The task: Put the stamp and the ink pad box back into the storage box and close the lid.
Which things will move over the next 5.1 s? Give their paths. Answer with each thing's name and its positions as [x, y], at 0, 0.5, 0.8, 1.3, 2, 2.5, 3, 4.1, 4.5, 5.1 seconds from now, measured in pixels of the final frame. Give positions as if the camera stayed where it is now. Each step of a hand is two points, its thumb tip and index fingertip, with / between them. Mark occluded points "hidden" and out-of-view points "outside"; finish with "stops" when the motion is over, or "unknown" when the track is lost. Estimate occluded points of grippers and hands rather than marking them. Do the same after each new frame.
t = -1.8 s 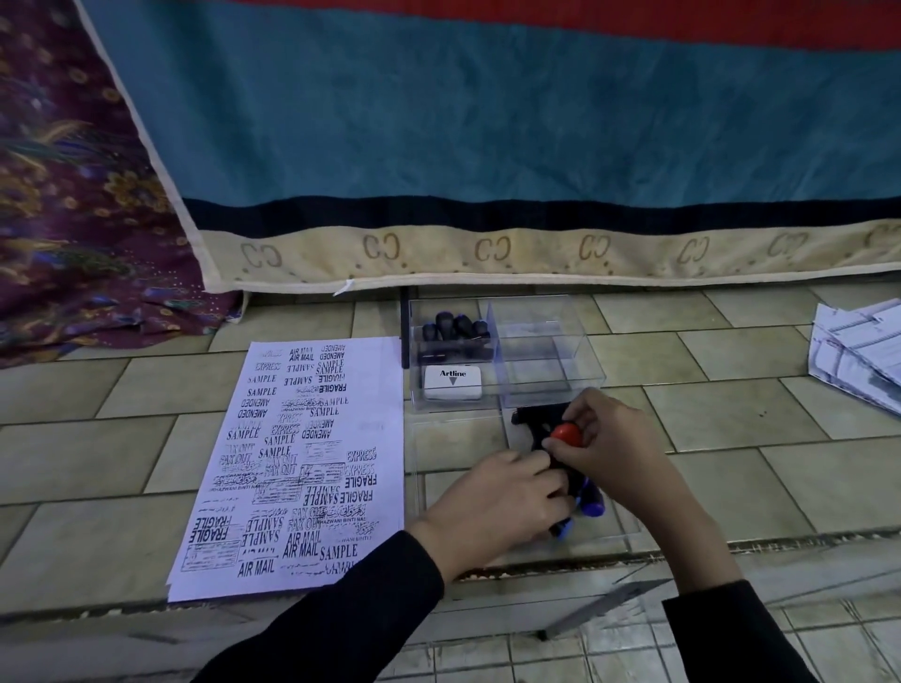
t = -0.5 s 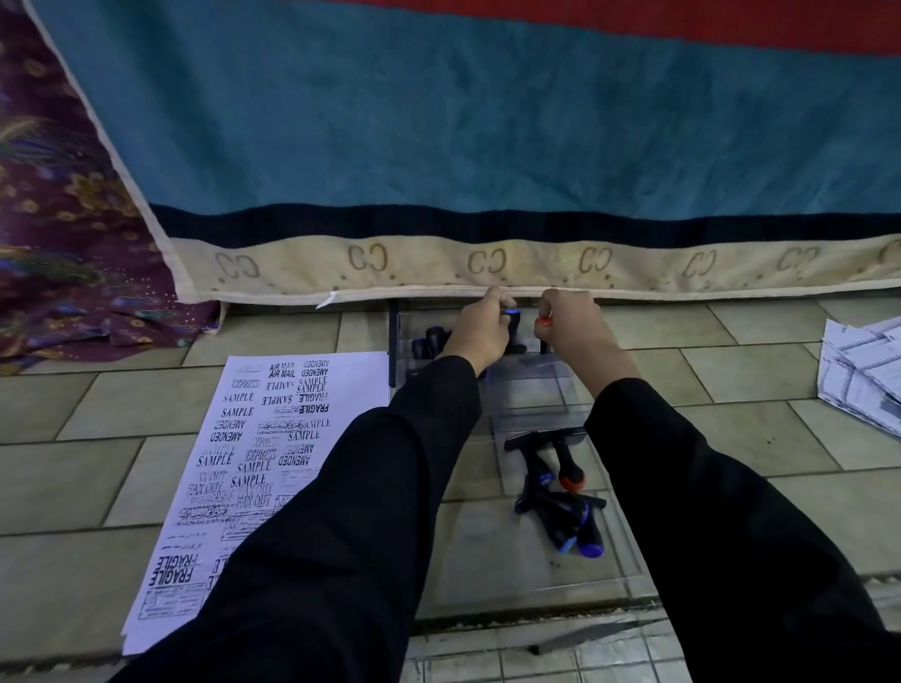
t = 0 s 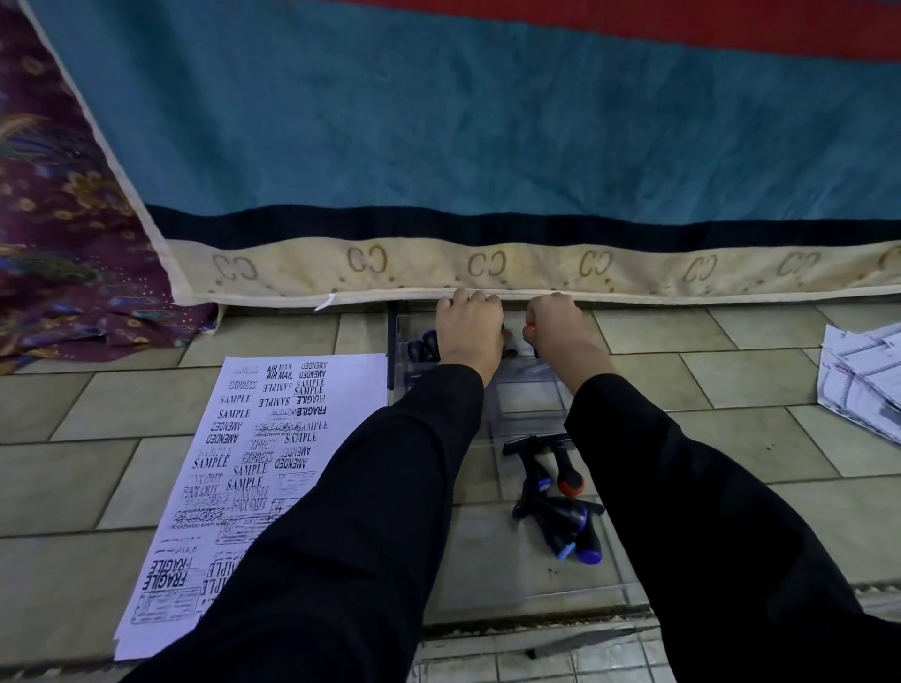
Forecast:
black-handled stamp: [549, 510] [549, 510] [549, 510] [549, 510] [553, 501] [595, 393] [577, 323] [549, 332] [551, 335] [556, 339]
black stamp with blue cap: [555, 534] [555, 534] [555, 534] [555, 534] [555, 534] [561, 541] [552, 466] [519, 334] [513, 335] [516, 346]
left hand: [492, 325]/[491, 310] [492, 336]/[491, 330] [502, 337]/[503, 328] [509, 418]/[521, 405] [497, 490]/[511, 462] [538, 554]/[574, 542] [563, 479]/[569, 450] [523, 331]/[512, 314] [518, 333]/[514, 319] [533, 445]/[530, 425]
right hand: [537, 328]/[536, 321] [535, 336]/[538, 332] [539, 333]/[543, 327] [559, 426]/[565, 426] [545, 508]/[558, 503] [594, 391]/[603, 390] [577, 342]/[591, 331] [557, 322]/[555, 314] [559, 332]/[557, 333] [561, 400]/[562, 393]

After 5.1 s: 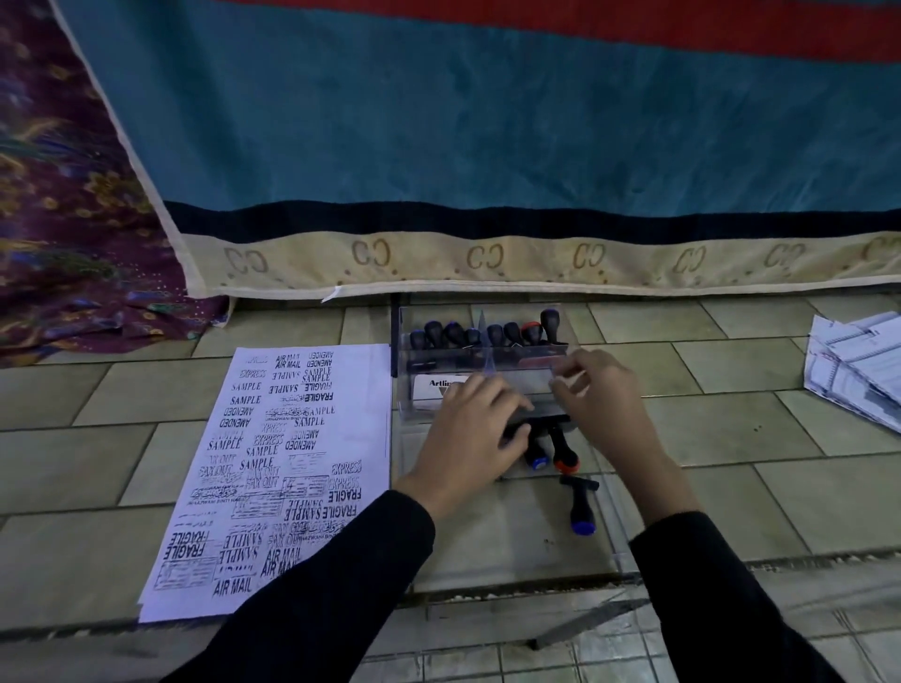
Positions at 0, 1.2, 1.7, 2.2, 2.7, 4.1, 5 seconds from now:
black stamp with blue cap: [535, 449] [510, 317] [527, 338] hidden hidden [511, 385] [511, 385]
wide black stamp with red cap: [562, 446] [587, 362] [558, 360] [555, 362] [547, 377] [550, 387] [550, 387]
black stamp with purple cap: [580, 504] [580, 504] [580, 504] [580, 504] [580, 504] [571, 354] [529, 370]
left hand: [529, 423]/[527, 406] [520, 315]/[514, 309] [527, 330]/[509, 340] [521, 356]/[518, 342] [506, 366]/[505, 351] [510, 469]/[511, 452] [392, 486]/[379, 465]
right hand: [556, 383]/[557, 376] [586, 347]/[609, 335] [550, 353]/[560, 344] [538, 361]/[556, 344] [552, 372]/[552, 361] [565, 358]/[572, 347] [531, 365]/[525, 360]

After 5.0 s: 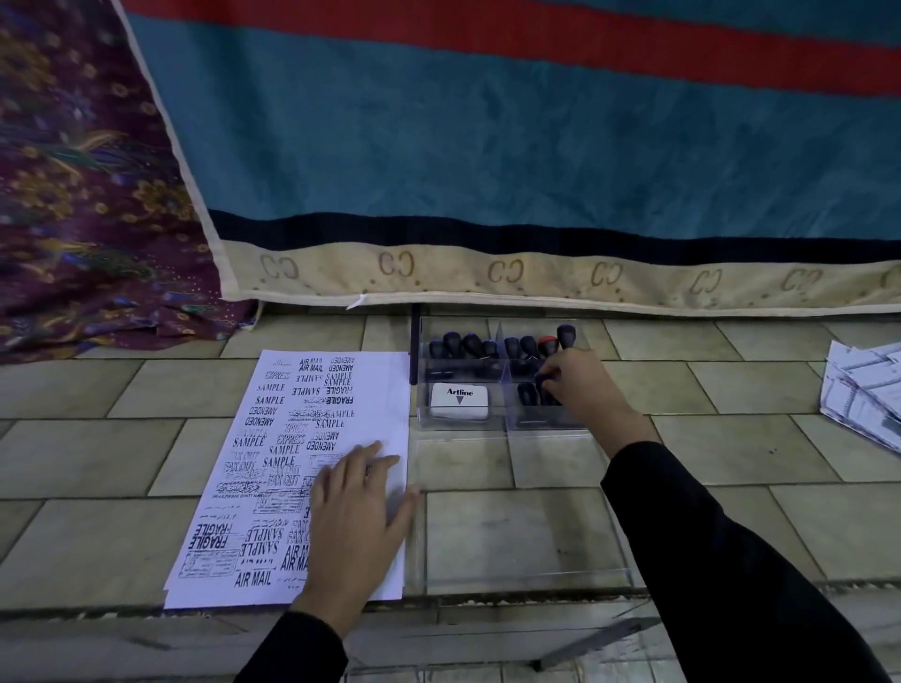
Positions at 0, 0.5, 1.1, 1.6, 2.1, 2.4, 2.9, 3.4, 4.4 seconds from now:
clear plastic lid: [527, 507] [527, 507] [518, 509] [520, 510] [510, 367] [510, 354] [511, 358] [515, 362] [513, 415]
clear plastic storage box with compartments: [507, 375] [507, 375] [507, 375] [507, 375] [507, 375] [507, 375] [507, 375] [514, 379] [514, 432]
left hand: [410, 488]/[396, 469] [409, 481]/[397, 462] [421, 492]/[415, 490] [413, 501]/[419, 503] [404, 370]/[405, 355] [415, 348]/[419, 351] [407, 363]/[409, 365] [419, 364]/[420, 362] [412, 417]/[418, 415]
right hand: [547, 378]/[541, 373] [552, 375]/[552, 369] [611, 480]/[620, 467] [629, 497]/[629, 497] [613, 367]/[608, 353] [606, 347]/[592, 348] [599, 350]/[588, 348] [603, 355]/[589, 356] [616, 413]/[603, 407]

